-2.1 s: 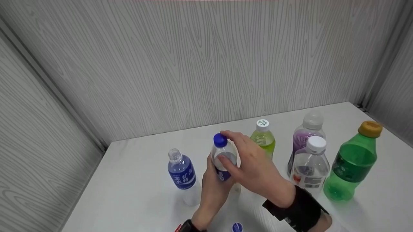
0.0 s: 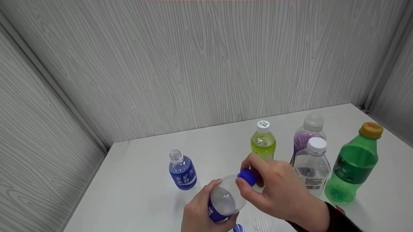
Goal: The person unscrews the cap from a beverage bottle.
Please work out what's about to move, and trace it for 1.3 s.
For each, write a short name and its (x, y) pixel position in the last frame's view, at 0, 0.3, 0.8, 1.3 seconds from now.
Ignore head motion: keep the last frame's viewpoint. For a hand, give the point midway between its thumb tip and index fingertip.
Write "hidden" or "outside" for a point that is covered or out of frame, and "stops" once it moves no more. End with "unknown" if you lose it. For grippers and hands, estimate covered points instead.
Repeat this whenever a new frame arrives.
solid blue bottle cap: (247, 177) (255, 176) (256, 180) (257, 184)
left hand: (228, 192) (230, 195) (235, 199) (236, 205)
right hand: (238, 174) (243, 170) (248, 173) (247, 177)

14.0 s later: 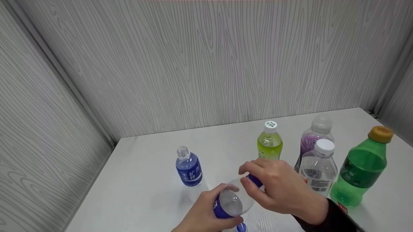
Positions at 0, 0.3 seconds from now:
solid blue bottle cap: (256, 180) (259, 173)
right hand: (238, 173) (241, 165)

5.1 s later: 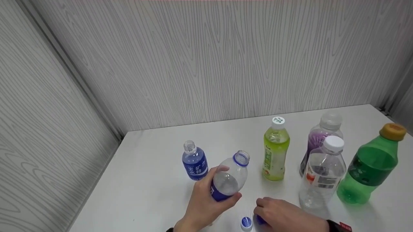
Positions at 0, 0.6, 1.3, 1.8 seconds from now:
right hand: (254, 220) (256, 221) (249, 180) (245, 163)

